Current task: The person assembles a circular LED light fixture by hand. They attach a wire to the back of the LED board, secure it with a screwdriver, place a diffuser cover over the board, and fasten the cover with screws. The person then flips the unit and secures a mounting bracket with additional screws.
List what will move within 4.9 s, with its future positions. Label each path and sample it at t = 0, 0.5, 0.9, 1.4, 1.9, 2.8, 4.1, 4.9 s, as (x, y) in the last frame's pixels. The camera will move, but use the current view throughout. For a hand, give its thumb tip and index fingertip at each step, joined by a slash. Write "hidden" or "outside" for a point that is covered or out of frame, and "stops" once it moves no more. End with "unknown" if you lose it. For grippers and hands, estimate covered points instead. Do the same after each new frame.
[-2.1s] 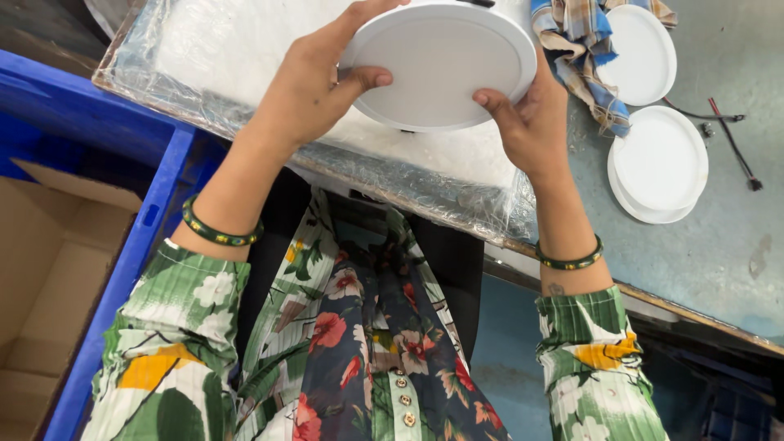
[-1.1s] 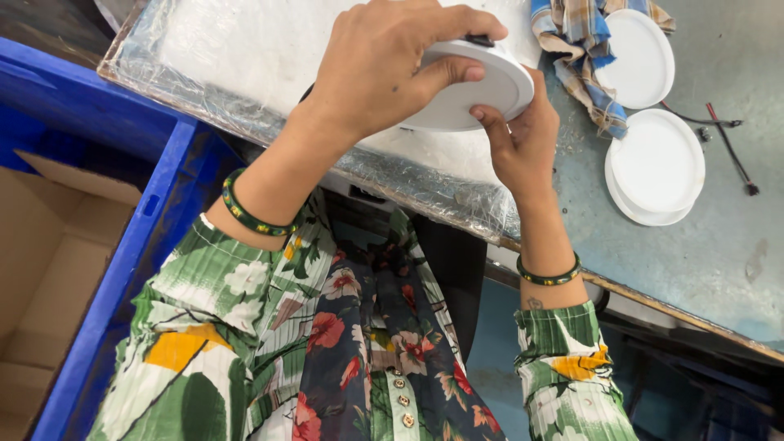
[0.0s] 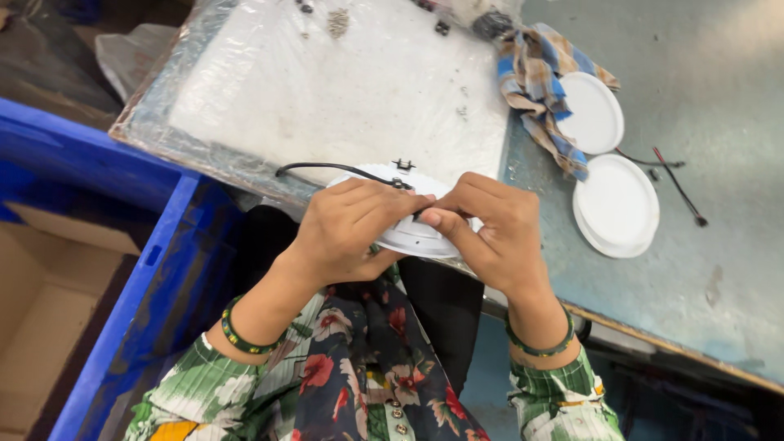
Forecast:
round white LED light fixture: (405, 220) (405, 213) (403, 210) (413, 205) (407, 210) (372, 207) (426, 193) (416, 196)
left hand: (413, 244)/(423, 198) (418, 238)/(425, 199) (413, 230)/(424, 183) (400, 239)/(441, 154) (409, 252)/(428, 160) (361, 226)/(379, 136) (396, 207)/(435, 129) (411, 209)/(440, 132)
right hand: (426, 216)/(438, 211) (428, 217)/(443, 211) (431, 198)/(444, 202) (440, 178)/(440, 186) (423, 209)/(433, 196) (371, 185)/(379, 182) (491, 169)/(490, 172) (452, 222)/(456, 218)

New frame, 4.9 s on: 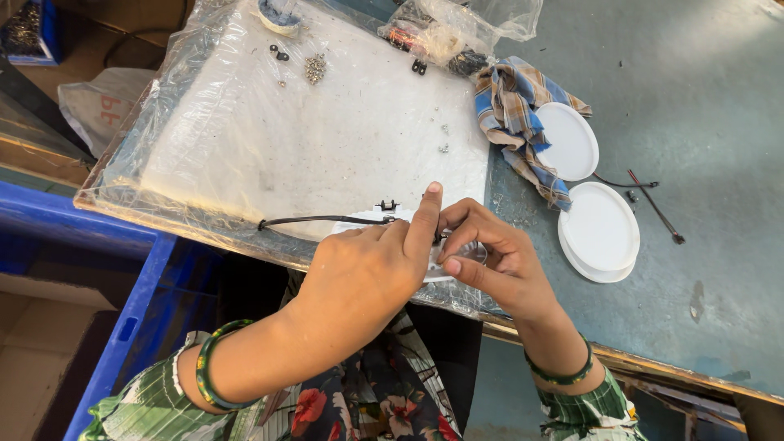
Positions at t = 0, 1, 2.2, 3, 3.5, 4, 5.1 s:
round white LED light fixture: (407, 247) (400, 246) (395, 250) (393, 242) (424, 229) (453, 217) (430, 215)
left hand: (402, 259)/(428, 184) (409, 261)/(425, 182) (404, 270)/(432, 192) (420, 263)/(448, 184) (432, 223)/(448, 148) (433, 205)/(446, 130) (422, 232)/(428, 136)
right hand: (446, 271)/(449, 265) (444, 264)/(444, 263) (457, 266)/(455, 267) (454, 278)/(455, 265) (462, 239)/(459, 228) (469, 211)/(455, 191) (445, 219)/(461, 202)

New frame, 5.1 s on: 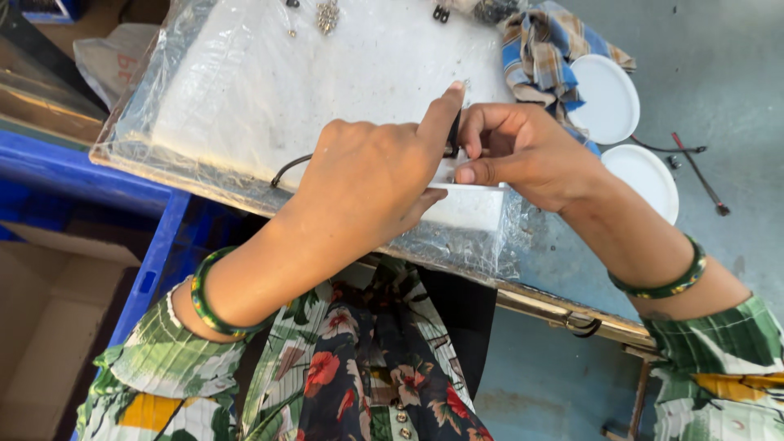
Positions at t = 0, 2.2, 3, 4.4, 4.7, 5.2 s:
round white LED light fixture: (448, 174) (440, 192) (426, 199) (431, 199) (432, 198) (455, 182)
green electric screwdriver: hidden outside (695, 151) (695, 202) (690, 197) (714, 171)
left hand: (438, 191)/(448, 83) (402, 202)/(436, 117) (412, 217)/(464, 136) (414, 208)/(461, 123) (415, 205)/(462, 117) (423, 174)/(463, 92)
right hand: (464, 178)/(483, 160) outside outside outside outside outside/(775, 121)

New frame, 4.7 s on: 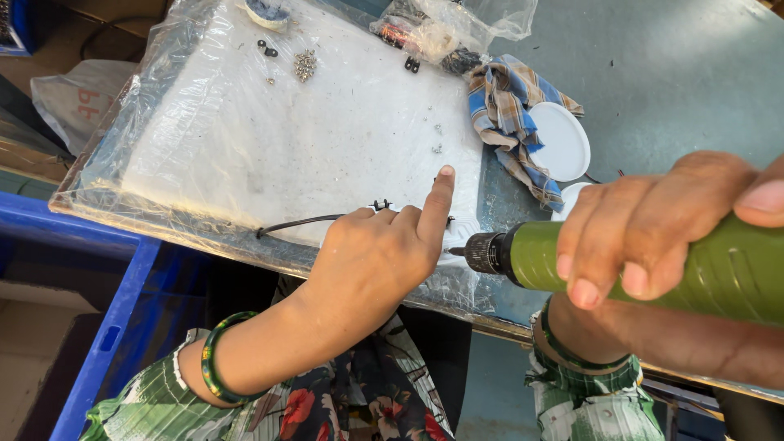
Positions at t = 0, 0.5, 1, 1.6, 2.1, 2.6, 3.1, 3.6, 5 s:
round white LED light fixture: (412, 243) (432, 226) (434, 236) (425, 230) (404, 224) (340, 180) (394, 160) (366, 183) (404, 216)
green electric screwdriver: (643, 257) (659, 229) (672, 216) (644, 232) hidden hidden hidden hidden hidden
left hand: (395, 248)/(438, 168) (401, 218)/(437, 144) (401, 228)/(439, 154) (389, 229)/(430, 150) (407, 239)/(403, 192) (314, 180)/(291, 139) (338, 180)/(345, 159) (345, 176)/(329, 124) (408, 217)/(410, 166)
right hand: (772, 363)/(739, 208) outside/(703, 193) outside/(717, 167) outside/(724, 180) unknown

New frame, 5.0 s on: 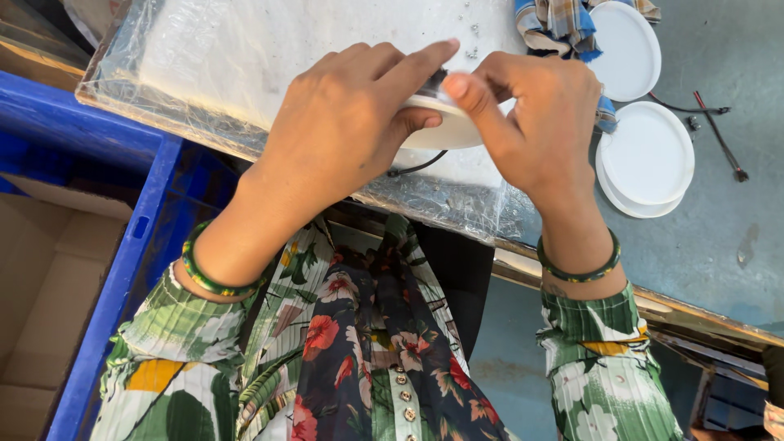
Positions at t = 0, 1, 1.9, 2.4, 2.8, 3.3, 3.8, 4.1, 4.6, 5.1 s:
round white LED light fixture: (431, 118) (434, 149) (398, 175) (399, 174) (431, 147) (437, 147) (438, 168) (439, 173) (447, 174) (454, 136)
left hand: (436, 118)/(441, 49) (403, 191)/(423, 63) (385, 210)/(425, 112) (391, 212)/(431, 116) (408, 165)/(436, 42) (424, 164)/(451, 41) (430, 172)/(462, 72) (426, 164)/(464, 71) (430, 163)/(466, 67) (443, 137)/(462, 37)
right hand: (455, 84)/(476, 99) (443, 81)/(447, 108) (508, 35)/(498, 39) (471, 68)/(472, 63) (464, 63)/(472, 56) (521, 52)/(515, 52) (461, 177)/(457, 165) (457, 183)/(455, 167) (460, 177)/(453, 158) (473, 127)/(464, 117)

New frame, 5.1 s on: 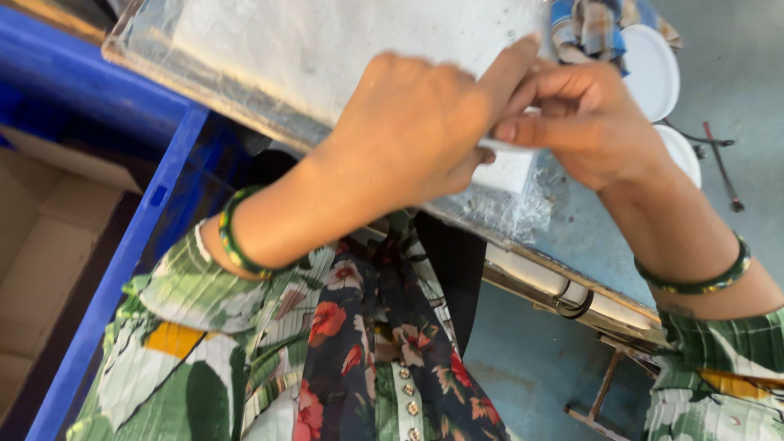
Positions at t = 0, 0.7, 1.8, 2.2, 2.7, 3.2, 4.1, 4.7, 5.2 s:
round white LED light fixture: (490, 140) (487, 125) (461, 130) (474, 143) (469, 144) (467, 144) (475, 137) (428, 174) (394, 206)
green electric screwdriver: hidden hidden outside outside outside outside (760, 103) outside hidden
left hand: (478, 139)/(519, 42) (488, 132)/(526, 19) (451, 166)/(491, 44) (460, 170)/(498, 50) (460, 170)/(500, 52) (462, 169)/(504, 50) (471, 163)/(507, 47) (412, 210)/(441, 144) (360, 253)/(396, 223)
right hand: (508, 133)/(501, 122) (513, 116)/(521, 110) outside outside (748, 31)/(734, 26) (705, 33)/(727, 23) (658, 51)/(727, 30) outside outside

